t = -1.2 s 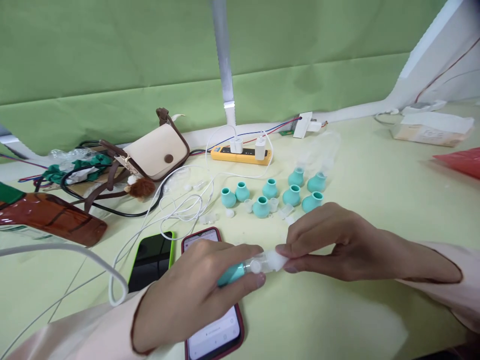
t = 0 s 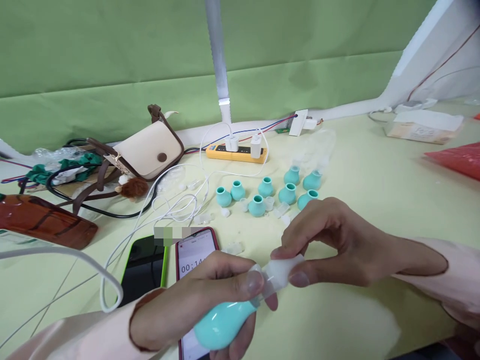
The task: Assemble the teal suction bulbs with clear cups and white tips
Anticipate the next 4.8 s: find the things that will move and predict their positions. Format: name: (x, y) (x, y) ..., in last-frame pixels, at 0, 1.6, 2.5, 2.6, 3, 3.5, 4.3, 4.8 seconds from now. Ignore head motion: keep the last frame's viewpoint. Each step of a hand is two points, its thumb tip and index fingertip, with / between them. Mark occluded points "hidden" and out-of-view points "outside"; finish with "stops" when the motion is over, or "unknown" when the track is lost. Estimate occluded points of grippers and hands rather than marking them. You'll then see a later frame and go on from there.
teal bulb with clear cup and white tip: (246, 303) (351, 180) (333, 183) stops
clear plastic cup: (232, 249) (232, 249) (232, 249) (232, 249) (232, 249) (232, 245) (232, 236) (242, 247)
left hand: (266, 271)/(273, 307) (273, 286)/outside (258, 272)/(264, 305) (249, 255)/(254, 275) (234, 245)/(241, 240) (235, 249)/(243, 243) (239, 239)/(245, 222) (253, 255)/(255, 242)
right hand: (290, 283)/(276, 278) (376, 150)/(390, 144) (356, 154)/(355, 155) (360, 154)/(360, 152) (347, 187)/(345, 188) (257, 273)/(249, 255) (277, 224)/(288, 231) (264, 242)/(256, 237)

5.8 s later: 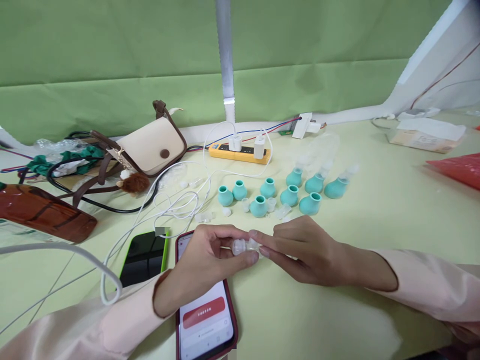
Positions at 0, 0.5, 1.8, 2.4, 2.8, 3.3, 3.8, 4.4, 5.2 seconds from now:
teal suction bulb: (259, 206) (259, 206) (259, 206) (259, 206) (259, 206) (259, 206) (258, 212) (268, 243) (284, 239)
clear plastic cup: (245, 247) (243, 247) (254, 262) (260, 261) (253, 265) (258, 264) (255, 256) (244, 242) (245, 236)
left hand: (261, 256)/(258, 245) (262, 255)/(264, 244) (260, 267)/(261, 265) (267, 272)/(271, 253) (256, 276)/(256, 265) (262, 274)/(263, 257) (255, 264)/(259, 249) (251, 254)/(246, 243) (251, 247)/(250, 232)
right hand: (268, 249)/(250, 238) (267, 260)/(248, 235) (261, 275)/(258, 272) (269, 278)/(264, 271) (273, 278)/(262, 260) (265, 211)/(261, 189) (263, 214)/(263, 206) (268, 242)/(268, 231) (270, 253)/(259, 235)

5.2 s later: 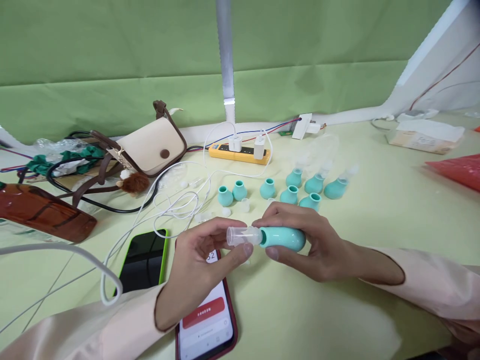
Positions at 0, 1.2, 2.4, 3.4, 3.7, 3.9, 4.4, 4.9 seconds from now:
teal suction bulb: (283, 239) (285, 257) (291, 258) (282, 243) (292, 233) (292, 238) stops
clear plastic cup: (245, 236) (249, 253) (266, 265) (253, 246) (260, 229) (259, 236) (262, 232) (262, 232)
white pointed tip: hidden hidden hidden hidden (244, 263) (243, 256) (240, 230) (238, 230)
left hand: (251, 247)/(250, 232) (261, 258)/(252, 276) (244, 288)/(267, 265) (253, 258)/(253, 252) (249, 266)/(251, 247) (238, 258)/(247, 261) (240, 234)/(239, 226) (238, 229)/(235, 225)
right hand: (269, 253)/(259, 235) (272, 266)/(272, 262) (279, 296)/(269, 251) (265, 262)/(260, 230) (267, 246)/(270, 227) (267, 253)/(269, 233) (268, 251)/(273, 235) (271, 245)/(275, 234)

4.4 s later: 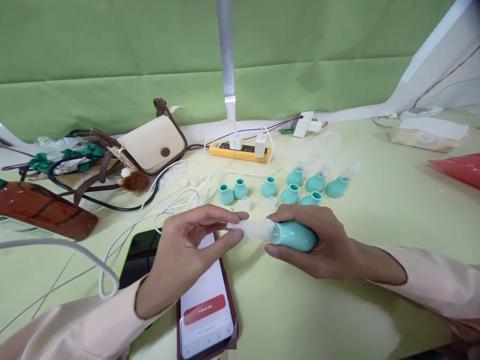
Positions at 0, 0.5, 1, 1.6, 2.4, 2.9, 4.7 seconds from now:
teal suction bulb: (295, 236) (297, 238) (294, 245) (303, 254) (306, 266) (303, 273) (358, 187)
clear plastic cup: (263, 231) (263, 231) (262, 235) (269, 249) (273, 254) (271, 260) (369, 175)
white pointed tip: (241, 228) (239, 229) (240, 231) (244, 247) (250, 245) (246, 250) (378, 169)
left hand: (241, 232)/(240, 225) (239, 228)/(236, 223) (246, 236)/(243, 223) (248, 258)/(249, 243) (248, 252)/(250, 242) (251, 269)/(265, 243) (246, 274)/(267, 263)
right hand: (269, 249)/(275, 233) (272, 244)/(277, 233) (273, 244)/(275, 229) (279, 267)/(287, 264) (275, 271)/(281, 284) (279, 276)/(277, 291) (395, 141)/(401, 139)

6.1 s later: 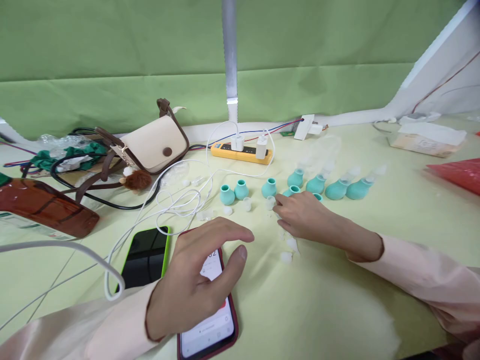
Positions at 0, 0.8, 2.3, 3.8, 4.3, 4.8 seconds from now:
clear plastic cup: (279, 213) (270, 238) (248, 241) (254, 251) (263, 254) (264, 261)
left hand: (240, 251)/(258, 244) (259, 260)/(264, 231) (253, 251)/(254, 229) (254, 261)/(259, 248) (261, 268)/(259, 255) (265, 278)/(270, 253)
right hand: (284, 216)/(289, 219) (269, 243)/(267, 244) (270, 236)/(268, 235) (262, 262)/(254, 241) (268, 266)/(254, 252) (274, 280)/(262, 253)

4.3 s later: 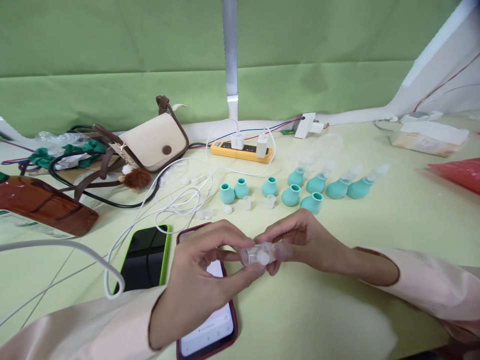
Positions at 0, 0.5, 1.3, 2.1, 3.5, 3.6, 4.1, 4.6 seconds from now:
clear plastic cup: (263, 254) (265, 261) (272, 283) (246, 226) (247, 225) (248, 227) (235, 209) (246, 228)
teal suction bulb: (291, 195) (291, 195) (291, 195) (291, 195) (293, 188) (294, 192) (289, 185) (279, 218)
left hand: (261, 267)/(259, 254) (265, 278)/(271, 253) (269, 302)/(292, 279) (249, 231)/(256, 209) (249, 231)/(256, 209) (251, 232)/(256, 211) (233, 211)/(236, 201) (241, 218)/(247, 219)
right hand: (269, 266)/(254, 251) (274, 280)/(262, 253) (284, 323)/(282, 296) (284, 229)/(277, 216) (302, 194)/(296, 189) (304, 199)/(303, 190) (289, 168)/(270, 177) (275, 233)/(272, 208)

